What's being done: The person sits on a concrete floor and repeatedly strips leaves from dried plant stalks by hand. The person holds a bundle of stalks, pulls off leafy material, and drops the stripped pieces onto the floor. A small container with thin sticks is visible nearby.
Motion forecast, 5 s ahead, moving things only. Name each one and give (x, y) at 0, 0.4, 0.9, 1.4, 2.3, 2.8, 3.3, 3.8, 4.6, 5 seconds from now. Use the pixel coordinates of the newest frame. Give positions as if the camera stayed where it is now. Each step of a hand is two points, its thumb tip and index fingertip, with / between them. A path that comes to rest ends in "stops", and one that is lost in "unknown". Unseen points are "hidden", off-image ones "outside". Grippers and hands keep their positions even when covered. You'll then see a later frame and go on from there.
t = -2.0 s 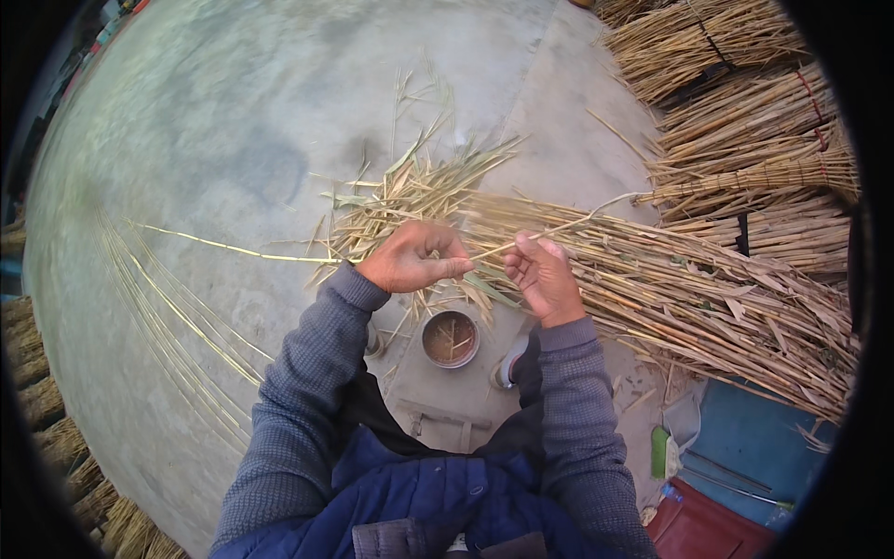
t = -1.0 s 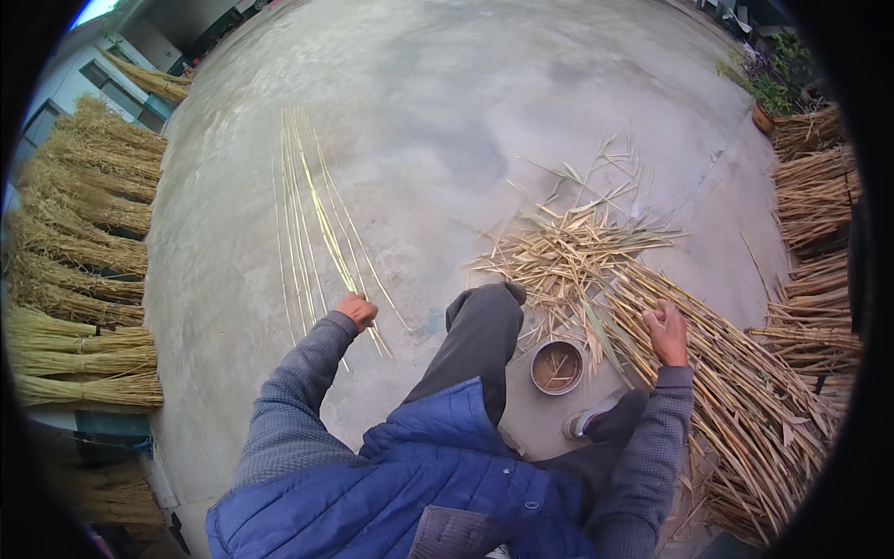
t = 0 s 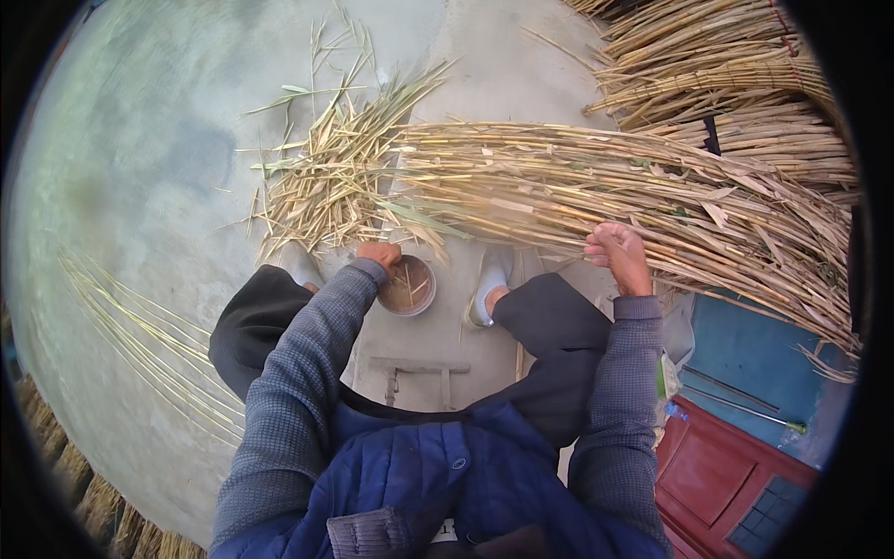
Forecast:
long dried stalk with leaves: (598, 242) (574, 242) (584, 254) (591, 232) (539, 184) (467, 197) (423, 201) (395, 200) (476, 168) (496, 177)
left hand: (398, 273)/(390, 261) (409, 282)/(407, 279) (412, 261)/(413, 257) (373, 199)/(359, 192) (304, 197)/(291, 190) (273, 201)/(272, 190) (235, 213)/(237, 206) (180, 211)/(188, 212) (336, 171)/(329, 149) (352, 168)/(350, 166)
right hand: (597, 228)/(597, 229) (568, 251)/(575, 248) (551, 248)/(555, 256) (582, 215)/(570, 221) (643, 197)/(630, 188) (674, 225)/(658, 210) (682, 216)/(667, 202) (664, 187)/(647, 184) (550, 172)/(544, 160) (575, 184)/(566, 175)

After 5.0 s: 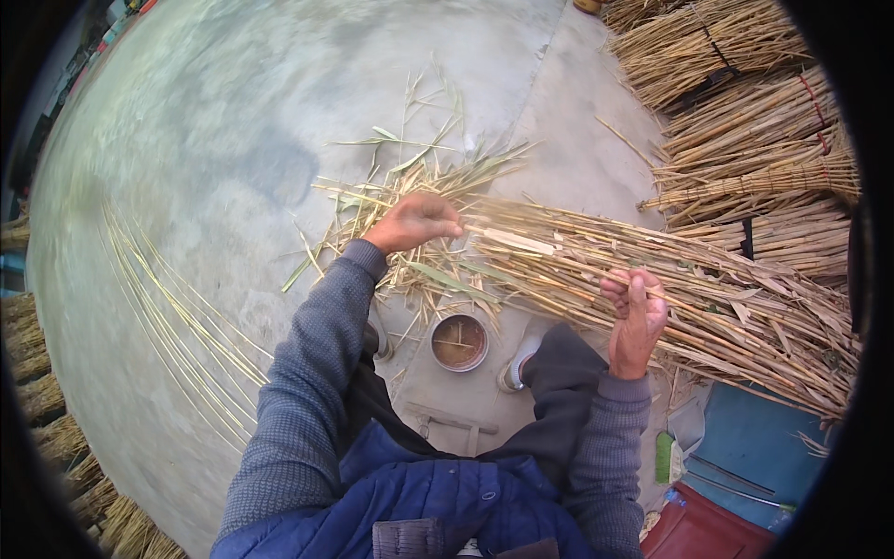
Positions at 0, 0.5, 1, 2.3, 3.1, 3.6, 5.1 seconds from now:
long dried stalk with leaves: (580, 266) (582, 268) (582, 270) (593, 282) (565, 266) (574, 276) (578, 274)
left hand: (458, 230)/(454, 228) (427, 194)/(422, 187) (451, 235)/(449, 231) (388, 187)/(386, 190) (488, 255)/(481, 242) (475, 237)/(470, 235) (455, 213)/(446, 195)
right hand: (639, 280)/(632, 272) (634, 280)/(624, 275) (636, 283)/(625, 277) (641, 294)/(632, 287) (582, 262)/(571, 263) (570, 270)/(565, 272) (555, 263)/(551, 262)

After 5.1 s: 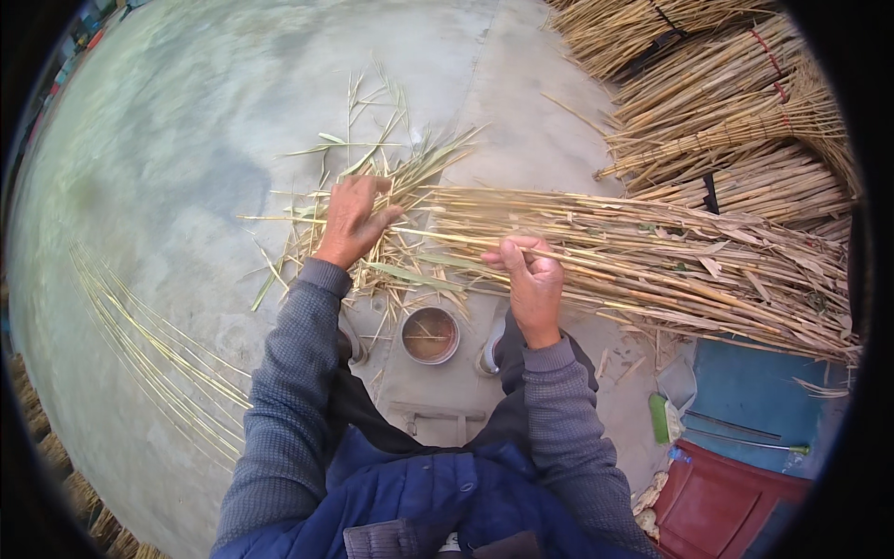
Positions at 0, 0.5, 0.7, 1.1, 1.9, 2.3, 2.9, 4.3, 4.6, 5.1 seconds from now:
long dried stalk with leaves: (531, 252) (533, 242) (529, 244) (522, 255) (518, 243) (535, 246) (523, 234) (514, 236) (492, 242) (486, 246)
left hand: (400, 208)/(389, 191) (395, 228)/(385, 216) (453, 245)/(450, 228) (406, 198)/(397, 201) (426, 234)/(423, 229) (386, 190)/(383, 193) (371, 216)/(362, 211) (390, 217)/(380, 213) (441, 248)/(434, 232) (467, 250)/(460, 236)
right hand: (505, 243)/(502, 243) (553, 232)/(546, 231) (527, 237)/(520, 231) (519, 252)/(514, 240) (532, 237)/(529, 233) (542, 237)/(538, 234) (556, 232)/(548, 232) (557, 233)/(551, 233) (526, 242)/(523, 238) (508, 246)/(512, 248)

